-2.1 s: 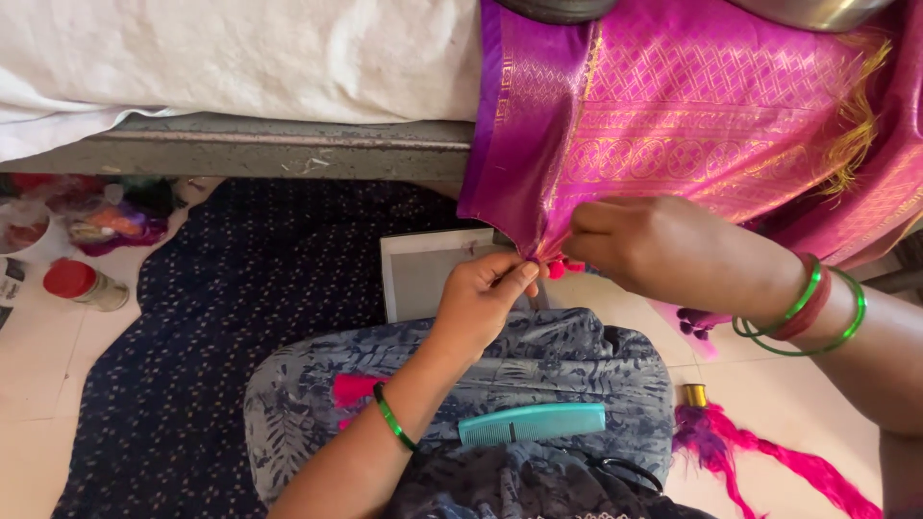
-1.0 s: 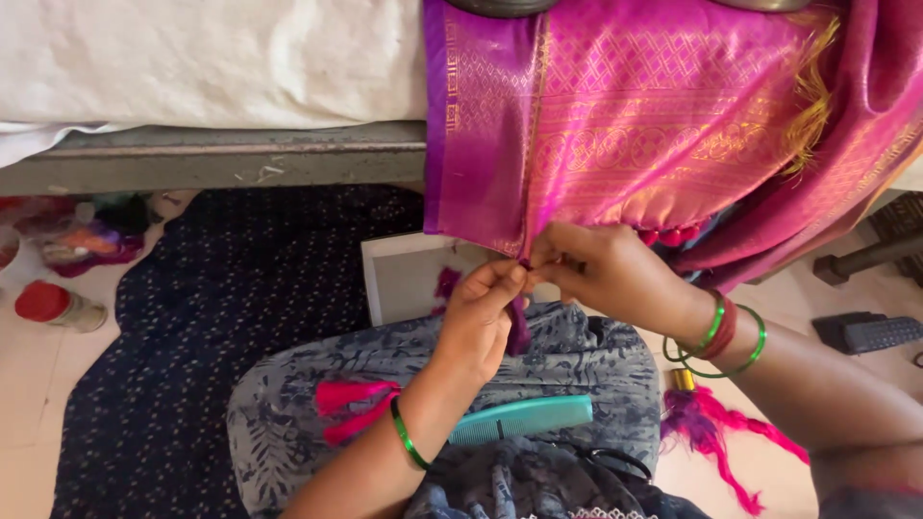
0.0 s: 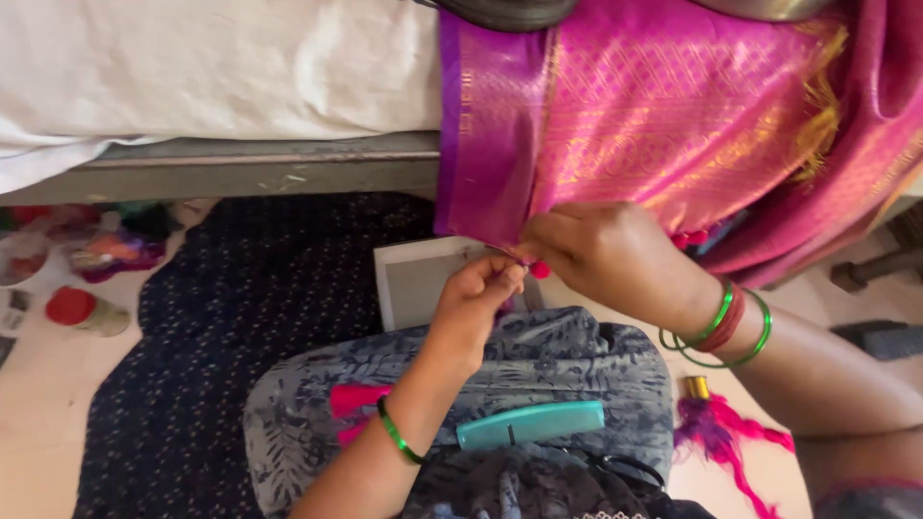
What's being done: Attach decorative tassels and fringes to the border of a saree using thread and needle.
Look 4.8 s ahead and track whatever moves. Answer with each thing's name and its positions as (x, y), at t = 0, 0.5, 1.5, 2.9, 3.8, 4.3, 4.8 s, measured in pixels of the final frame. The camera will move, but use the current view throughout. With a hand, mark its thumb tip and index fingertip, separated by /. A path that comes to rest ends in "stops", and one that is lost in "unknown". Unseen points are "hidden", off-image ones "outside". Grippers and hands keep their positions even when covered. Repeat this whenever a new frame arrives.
purple silk thread bundle: (505, 300) (507, 309) (507, 292) (538, 281) (545, 276) (550, 277) hidden
left hand: (517, 270)/(517, 269) (513, 270)/(522, 269) (511, 274)/(510, 266) (526, 273)/(513, 268) (515, 266)/(510, 266) (520, 282)/(519, 281) (539, 287)/(539, 284)
right hand: (528, 259)/(524, 244) (545, 275)/(541, 261) (543, 278)/(537, 270) (544, 257)/(537, 259) (532, 260)/(536, 256) (575, 265)/(576, 253) (582, 295)/(568, 280)

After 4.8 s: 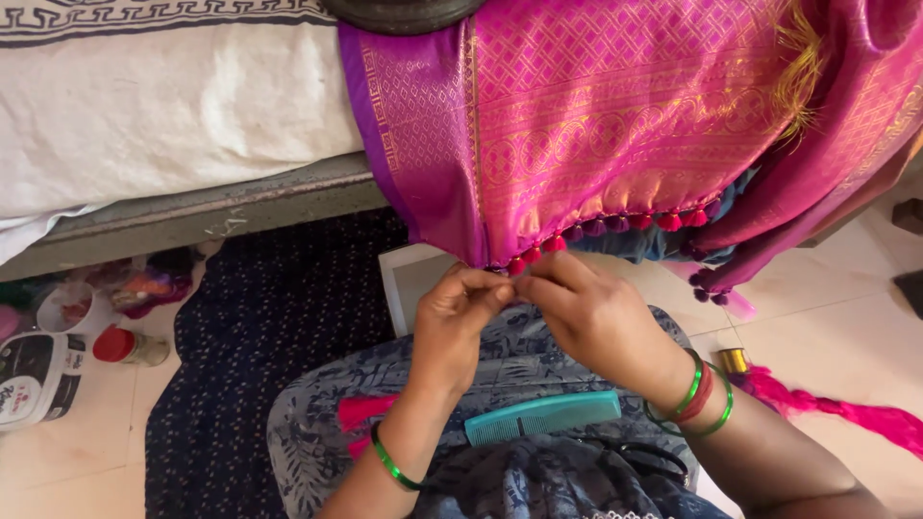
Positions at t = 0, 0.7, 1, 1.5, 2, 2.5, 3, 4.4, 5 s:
pink silk saree: (577, 123) (567, 124) (567, 120) (569, 125) (555, 124) (566, 130) stops
purple silk thread bundle: hidden hidden hidden (495, 295) (486, 280) (515, 313) stops
gold thread strand: hidden hidden hidden (499, 278) (488, 271) (495, 269) (479, 268) hidden (511, 286)
left hand: (506, 293)/(504, 290) (485, 288)/(482, 287) (485, 289)/(481, 287) (495, 306)/(490, 305) (508, 304)/(493, 298) (471, 284)/(478, 262) (455, 256)/(449, 262) (495, 287)/(488, 284) (485, 268)/(478, 271)
right hand: (543, 301)/(523, 288) (514, 297)/(486, 274) (512, 284)/(499, 267) (519, 257)/(517, 255) (507, 285)/(506, 280) (514, 273)/(517, 263) (525, 276)/(497, 270) (520, 280)/(511, 267) (537, 274)/(546, 272)

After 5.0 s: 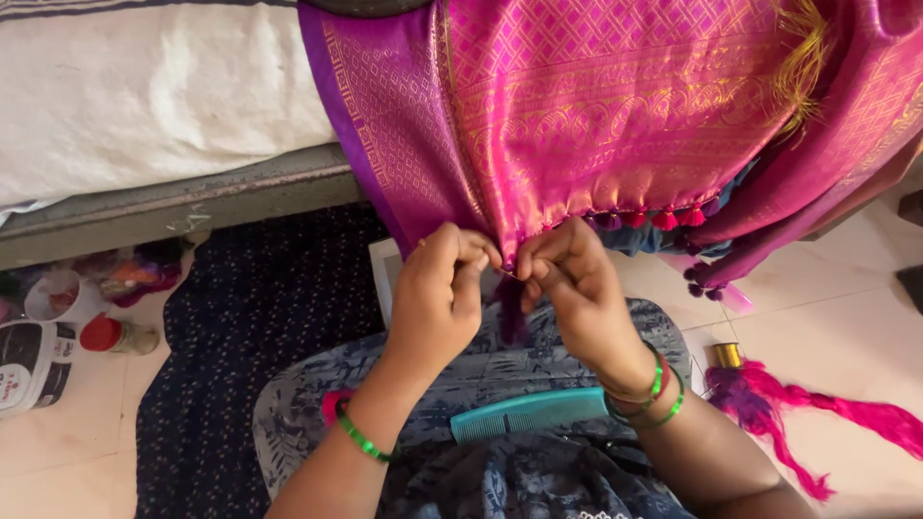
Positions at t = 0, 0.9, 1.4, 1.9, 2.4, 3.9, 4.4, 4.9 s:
pink silk saree: (562, 115) (586, 185) (571, 228) (570, 179) (554, 168) (512, 157) stops
black-handled scissors: (617, 449) (617, 449) (617, 449) (681, 463) (584, 348) (572, 260) (590, 398) (574, 425)
purple silk thread bundle: (511, 308) (511, 308) (511, 308) (511, 308) (477, 325) (475, 280) (450, 369) (451, 351)
gold thread strand: (508, 274) (470, 241) (480, 234) (478, 224) (464, 239) hidden hidden hidden
left hand: (481, 255)/(474, 258) (466, 257)/(465, 256) (479, 253)/(473, 254) (471, 236)/(466, 238) (453, 252)/(446, 253) (483, 237)/(491, 233) (468, 395)/(481, 398) (424, 364)/(438, 365)
right hand: (535, 262)/(544, 260) outside (638, 435)/(627, 425) (729, 487)/(708, 467) (637, 369)/(647, 369) (627, 296)/(644, 262) (644, 397)/(643, 390) (493, 328)/(477, 325)

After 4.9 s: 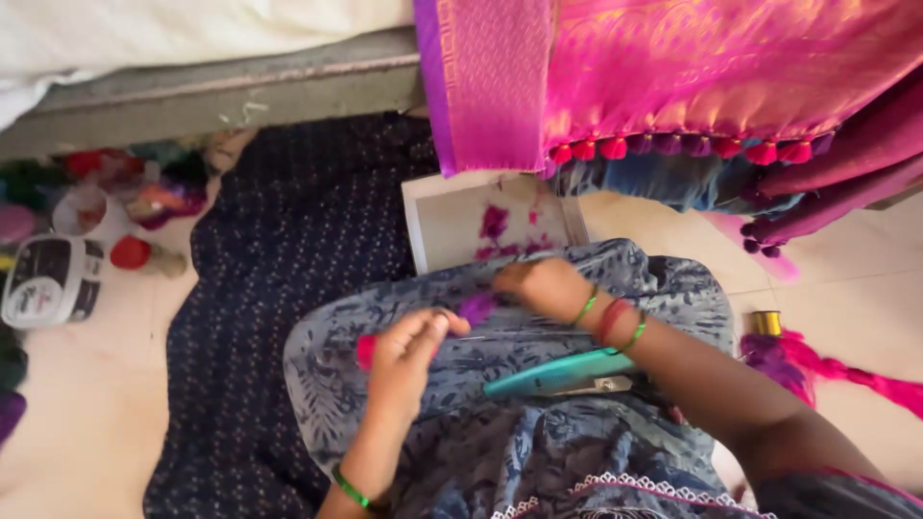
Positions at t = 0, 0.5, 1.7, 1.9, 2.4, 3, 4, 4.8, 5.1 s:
pink silk saree: (642, 75) (598, 52) (613, 61) (615, 52) (628, 46) (637, 36) (643, 35) (612, 39) (635, 54)
purple silk thread bundle: (477, 307) (671, 173) (493, 246) (477, 249) (491, 241) (509, 229) (507, 240) (591, 120) (582, 260)
sewing needle: hidden hidden hidden hidden (512, 201) (552, 169) (566, 156) (705, 38) hidden
left hand: (443, 320)/(458, 322) (527, 157)/(541, 154) (490, 211)/(482, 177) (485, 205)/(495, 215) (498, 202)/(514, 213) (497, 193)/(525, 204) (498, 181)/(524, 170) (505, 199)/(516, 193) (499, 225)/(513, 205)
right hand: (515, 290)/(498, 286) (637, 200)/(632, 199) (525, 220)/(516, 226) (500, 214)/(498, 212) (529, 202)/(531, 185) (555, 152)/(563, 157) (566, 139)/(568, 144) outside/(792, 4) (734, 256)/(713, 281)

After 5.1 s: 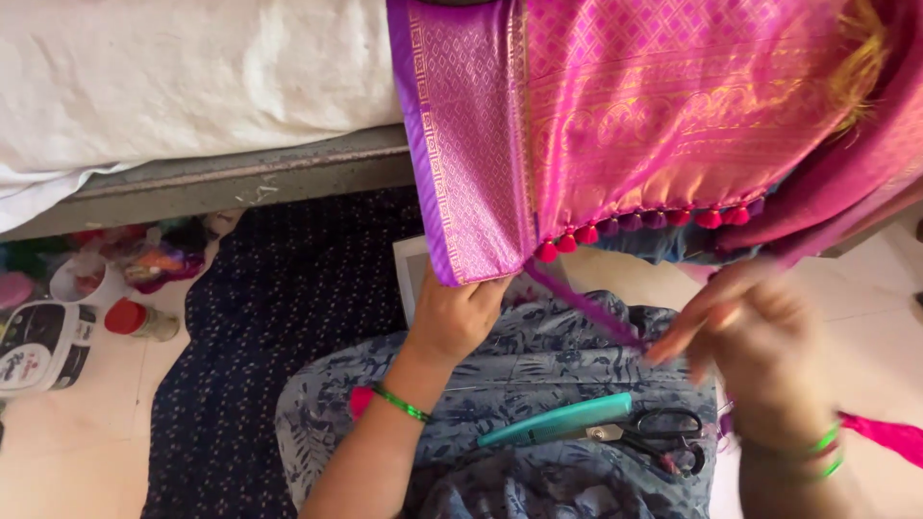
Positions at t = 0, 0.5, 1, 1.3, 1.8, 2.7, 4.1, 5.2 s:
pink silk saree: (613, 123) (604, 122) (615, 128) (590, 194) (596, 190) (603, 128) (611, 94) (640, 93)
teal comb: (555, 420) (555, 420) (555, 420) (555, 420) (539, 362) (602, 290) (532, 427) (532, 427)
purple silk thread bundle: (580, 304) (509, 276) (521, 298) (513, 265) (507, 264) (495, 278) (503, 296) (511, 279)
left hand: (503, 275)/(515, 257) (503, 266)/(521, 269) (511, 253)/(513, 239) (514, 234)/(516, 224) (518, 224)/(531, 228) (501, 233)/(512, 239) (508, 263)/(509, 255) (509, 255)/(512, 245)
right hand: (714, 297)/(699, 320) (568, 273)/(536, 269) (532, 260)/(516, 269) (559, 306)/(561, 292) (556, 374)/(550, 361) (592, 285)/(560, 272) (515, 269)/(498, 275) (756, 258)/(722, 245)

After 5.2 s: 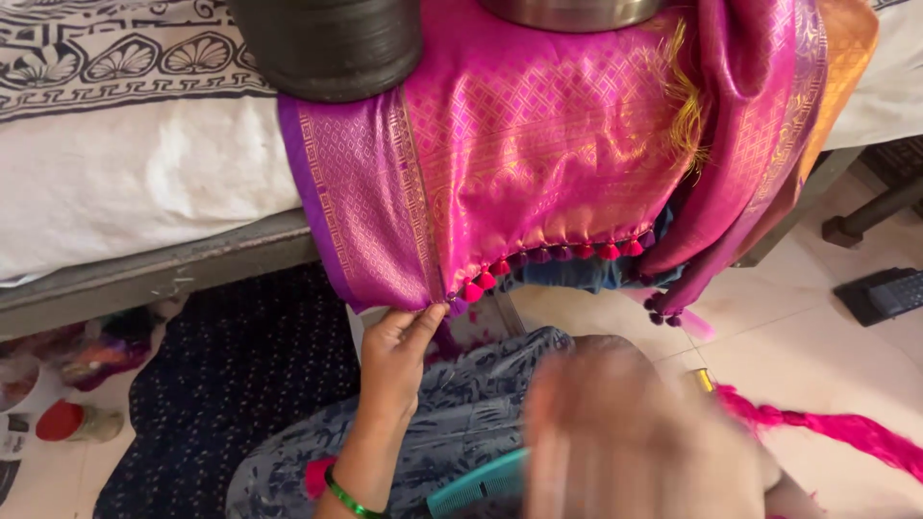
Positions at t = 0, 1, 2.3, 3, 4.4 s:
pink silk saree: (534, 151) (516, 164) (507, 169) (503, 178) (523, 155)
left hand: (438, 312)/(441, 301) (435, 322)/(438, 321) (417, 314)/(426, 321) (433, 318)/(450, 320) (409, 325)/(412, 315)
right hand: (622, 305)/(596, 296) (587, 181)/(579, 188) (641, 314)/(621, 319) (478, 394)/(462, 342) (391, 309)/(381, 296)

